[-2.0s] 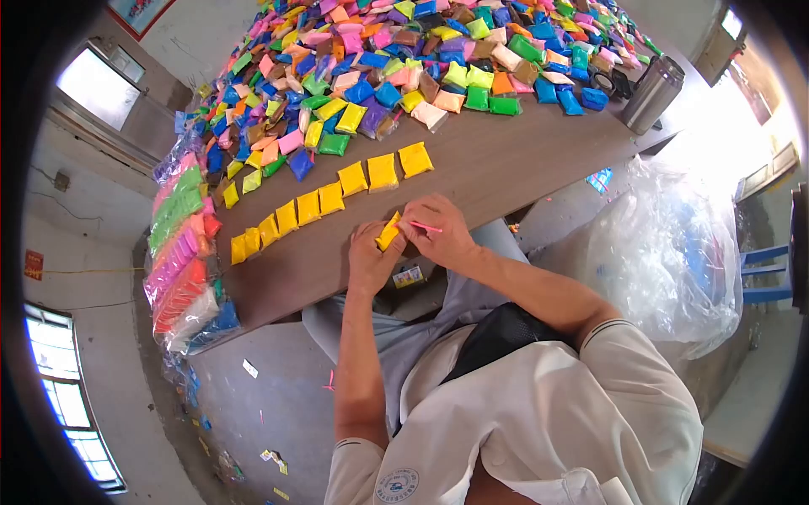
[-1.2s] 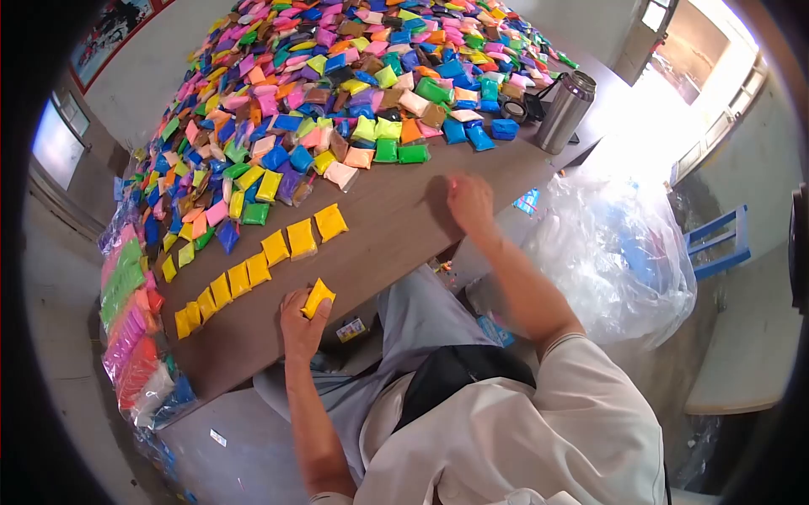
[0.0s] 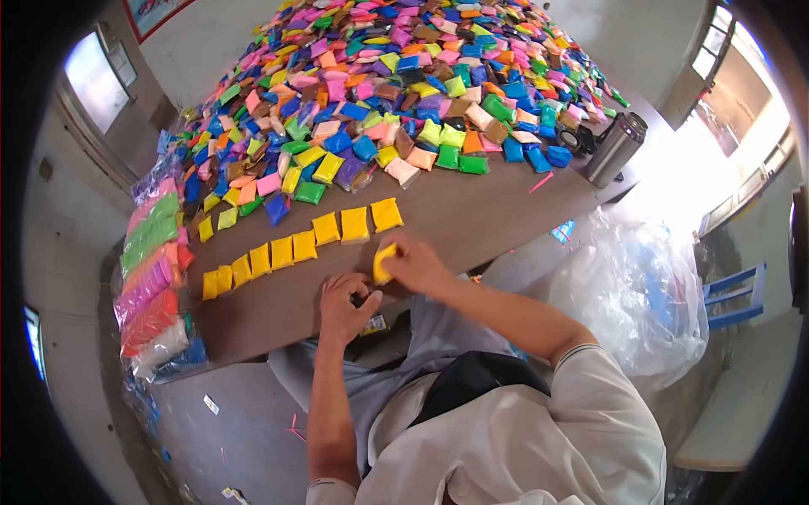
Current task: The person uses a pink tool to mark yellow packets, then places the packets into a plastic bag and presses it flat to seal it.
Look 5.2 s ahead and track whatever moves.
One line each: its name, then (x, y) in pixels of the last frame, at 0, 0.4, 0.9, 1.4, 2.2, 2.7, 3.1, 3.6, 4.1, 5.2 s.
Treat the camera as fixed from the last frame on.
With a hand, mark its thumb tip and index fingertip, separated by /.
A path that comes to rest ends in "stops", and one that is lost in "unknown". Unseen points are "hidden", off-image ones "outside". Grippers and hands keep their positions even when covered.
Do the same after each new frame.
yellow packet: (384, 263) (416, 209) stops
left hand: (375, 297)/(363, 296) (375, 295)/(362, 299) (373, 294)/(362, 297) (371, 295)/(360, 301) (372, 293)/(361, 301) (372, 293)/(363, 299) (372, 292)/(363, 298) (373, 293)/(364, 299) (373, 291)/(364, 297) (372, 265)/(370, 280)
right hand: (389, 255)/(388, 245) (426, 202)/(422, 187) (417, 208)/(416, 203) (428, 200)/(429, 199) (430, 199)/(431, 198) (431, 200)/(431, 199) (422, 209)/(426, 205) (405, 227)/(414, 208) (432, 201)/(435, 199) (442, 195)/(439, 193)

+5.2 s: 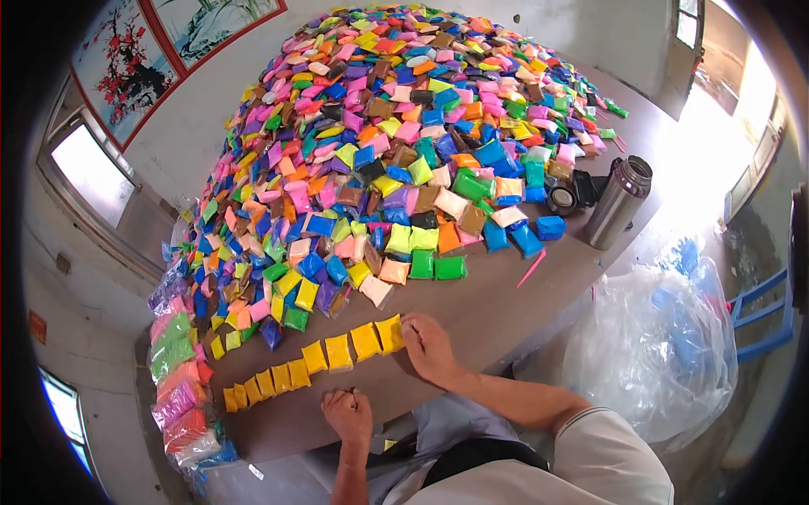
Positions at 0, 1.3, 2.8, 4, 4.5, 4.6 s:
right hand: (409, 328)/(406, 324) (466, 203)/(462, 206) (511, 137)/(518, 130) (473, 133)/(481, 144) (430, 116)/(448, 121) (411, 116)/(438, 110)

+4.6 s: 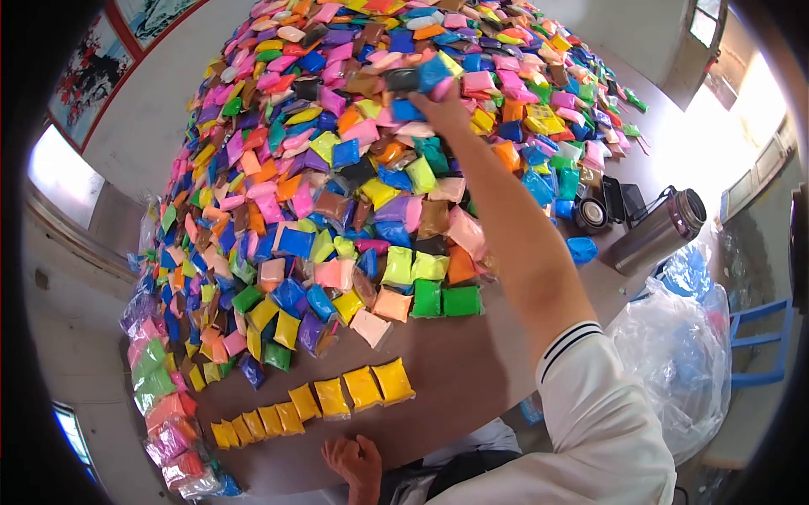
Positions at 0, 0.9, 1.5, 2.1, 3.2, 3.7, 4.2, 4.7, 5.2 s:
yellow packet: hidden hidden (438, 81) (482, 115) (491, 349) (474, 381) (460, 396) (439, 395) (417, 361)
yellow packet: hidden hidden (452, 121) (460, 155) (446, 424) (451, 440) stops
left hand: (358, 437)/(360, 455) (358, 438)/(360, 456) (359, 437)/(360, 455) (359, 440)/(358, 457) (364, 456)/(362, 467) (370, 466)/(368, 473) (372, 472)/(369, 480) stops
right hand: (412, 96)/(444, 88) (459, 132)/(472, 128) (438, 77)/(438, 84) (491, 124)/(473, 120) (493, 373)/(493, 352) (472, 410)/(478, 383) (459, 416)/(471, 405) (445, 407)/(455, 401) (429, 376)/(436, 369)

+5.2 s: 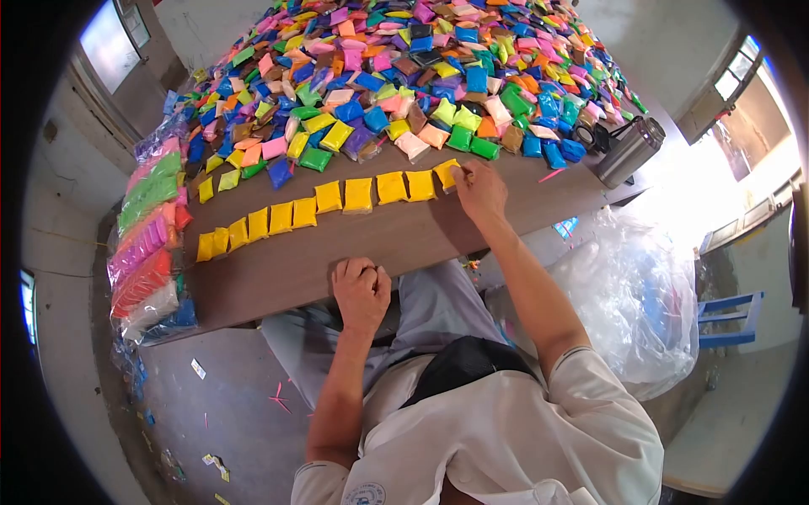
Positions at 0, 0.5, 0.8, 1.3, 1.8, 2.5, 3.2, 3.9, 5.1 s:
pink tool: (551, 174) (551, 174) (551, 174) (551, 174) (551, 174) (551, 174) (551, 174) (551, 174) (544, 196)
yellow packet: (488, 180) (488, 180) (487, 180) (493, 184) (496, 189) (468, 259) (486, 282) (481, 288) (464, 285)
left hand: (382, 272)/(375, 280) (381, 275)/(376, 284) (381, 277)/(374, 289) (382, 278)/(376, 290) (383, 278)/(376, 289) (437, 270)/(430, 270) (477, 288)/(476, 297) (465, 288)/(471, 286) (452, 283)/(461, 292)
right hand: (460, 172)/(465, 170) (468, 198)/(455, 186) (500, 191)/(494, 175) (489, 198)/(497, 177) (499, 185)/(509, 165) (452, 267)/(449, 256) (481, 277)/(468, 276) (489, 276)/(472, 281) (550, 212)/(545, 190)

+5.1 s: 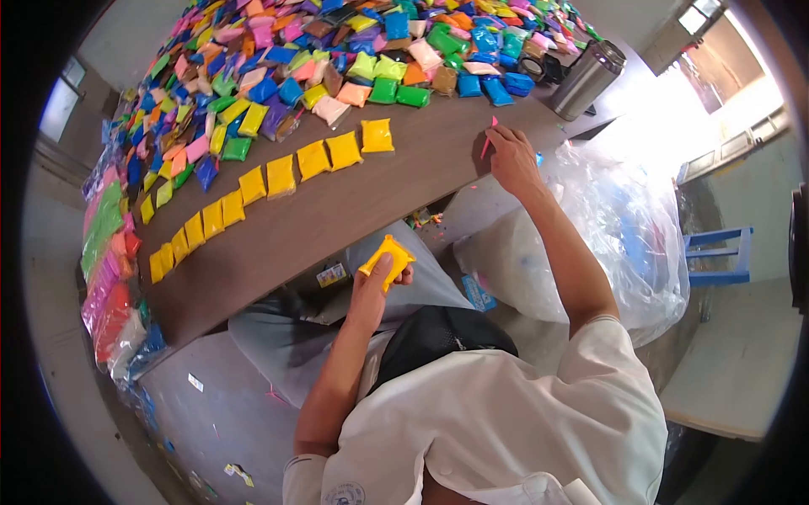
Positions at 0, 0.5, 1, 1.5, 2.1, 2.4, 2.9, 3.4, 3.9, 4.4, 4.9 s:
pink tool: (488, 138) (463, 168) (419, 222) (414, 228) (423, 237) (427, 239) (431, 243) (387, 214) (384, 208) stops
yellow packet: (387, 261) (374, 257) (376, 259) (379, 262) (389, 268) (391, 270) (390, 269) (360, 246) stops
left hand: (387, 254)/(402, 261) (368, 250)/(386, 253) (375, 253)/(390, 254) (378, 255)/(396, 258) (386, 259)/(403, 280) (391, 261)/(410, 273) (390, 260)/(409, 272) (357, 236)/(374, 245) stops
right hand: (498, 155)/(489, 131) (471, 183)/(470, 168) (418, 223)/(416, 221) (412, 234)/(412, 229) (414, 244)/(413, 237) (418, 247)/(417, 243) (410, 250)/(412, 247) (373, 225)/(376, 217) (370, 219)/(373, 214) stops

